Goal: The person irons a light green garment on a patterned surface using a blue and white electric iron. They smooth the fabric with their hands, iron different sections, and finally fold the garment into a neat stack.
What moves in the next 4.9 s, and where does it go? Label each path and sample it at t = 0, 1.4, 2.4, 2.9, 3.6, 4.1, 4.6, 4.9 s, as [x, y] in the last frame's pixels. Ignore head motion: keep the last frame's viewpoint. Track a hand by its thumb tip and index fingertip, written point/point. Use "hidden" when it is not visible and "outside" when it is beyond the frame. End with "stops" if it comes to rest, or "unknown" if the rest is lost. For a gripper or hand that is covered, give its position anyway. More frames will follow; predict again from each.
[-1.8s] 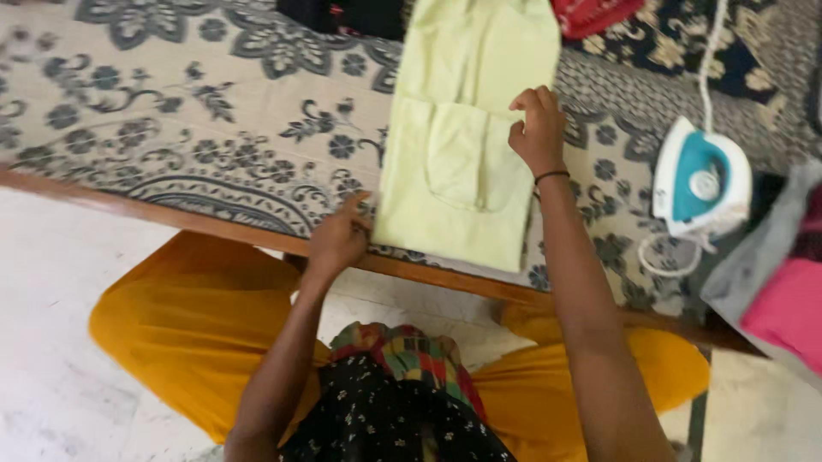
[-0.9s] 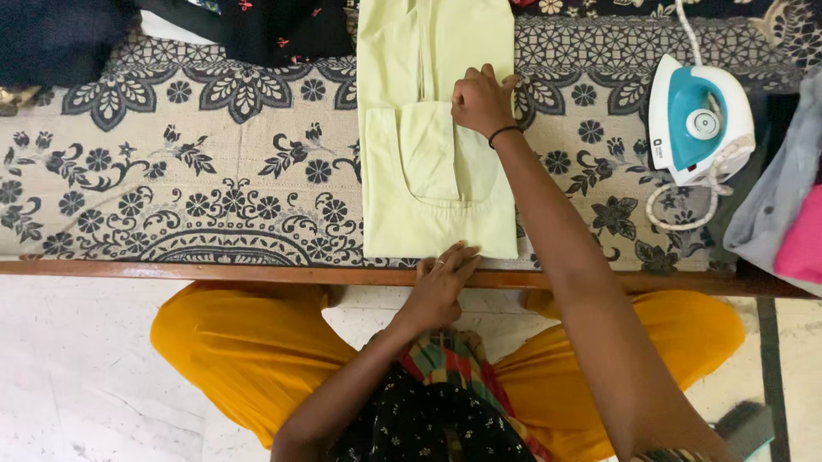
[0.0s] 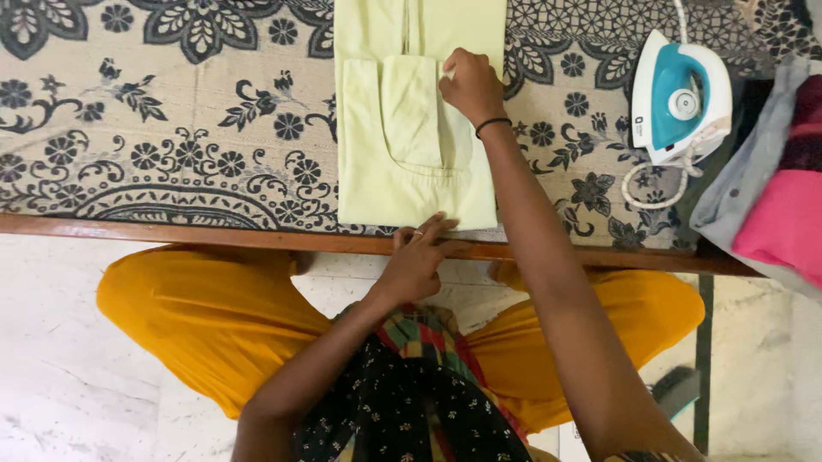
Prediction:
light green garment: [419, 83] [427, 82] [440, 72] [433, 81] [428, 136] [426, 142] [441, 134] [441, 134]
left hand: [427, 279]/[464, 247] [409, 245]/[440, 217] [351, 251]/[372, 216] [365, 241]/[375, 204] [348, 314]/[360, 287] [347, 311]/[368, 285] [330, 256]/[350, 223] [345, 196]/[364, 157]
right hand: [447, 79]/[450, 71] [430, 176]/[428, 130] [498, 228]/[494, 218] [501, 229]/[501, 226] [483, 305]/[481, 300] [471, 309]/[471, 302] [515, 241]/[510, 235] [528, 161]/[525, 155]

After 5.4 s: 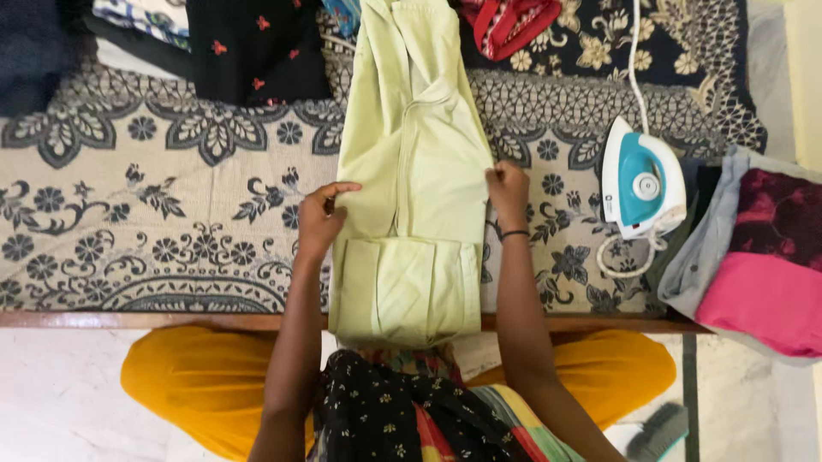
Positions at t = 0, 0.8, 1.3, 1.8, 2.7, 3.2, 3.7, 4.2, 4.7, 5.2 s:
light green garment: [411, 190] [410, 227] [399, 213] [393, 223] [401, 219] [406, 210] [400, 207] [397, 190] [394, 202] [392, 193]
left hand: [340, 214]/[356, 186] [329, 219]/[346, 187] [371, 137]/[386, 106] [370, 136]/[379, 94] [407, 163]/[445, 137] [360, 93]/[379, 63] [363, 89]/[370, 70] [369, 91]/[377, 73] [346, 75]/[358, 43] [320, 51]/[329, 35]
right hand: [488, 169]/[497, 181] [491, 156]/[490, 148] [428, 127]/[431, 111] [425, 134]/[428, 114] [530, 145]/[545, 131] [429, 112]/[450, 87] [402, 96]/[401, 75] [401, 61]/[402, 44] [431, 88]/[429, 63] [433, 75]/[440, 46]

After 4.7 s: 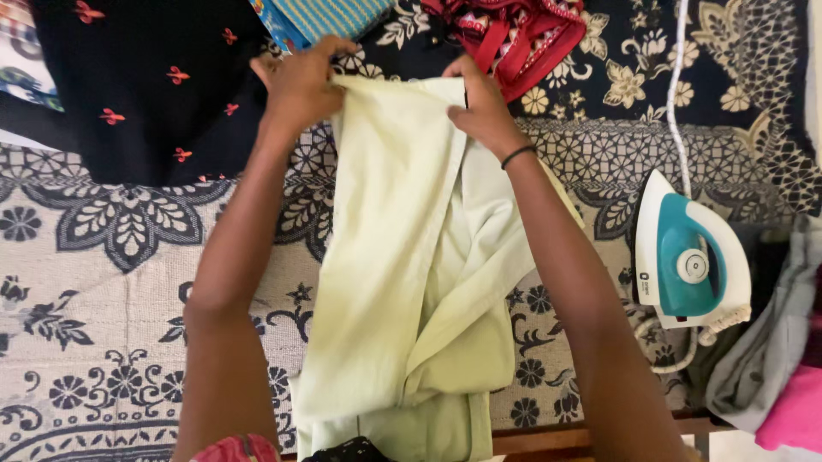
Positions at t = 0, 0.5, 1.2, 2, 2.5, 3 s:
light green garment: [411, 263] [409, 257] [425, 274] [456, 291] [443, 273] [443, 259]
left hand: [336, 95]/[349, 49] [296, 67]/[307, 44] [418, 383]/[455, 351] [417, 363]/[456, 315] [406, 353]/[438, 309] [403, 353]/[441, 312]
right hand: [452, 106]/[451, 75] [457, 94]/[468, 57] [554, 199]/[567, 189] [509, 61]/[525, 28] [537, 108]/[541, 84] [521, 62]/[512, 66]

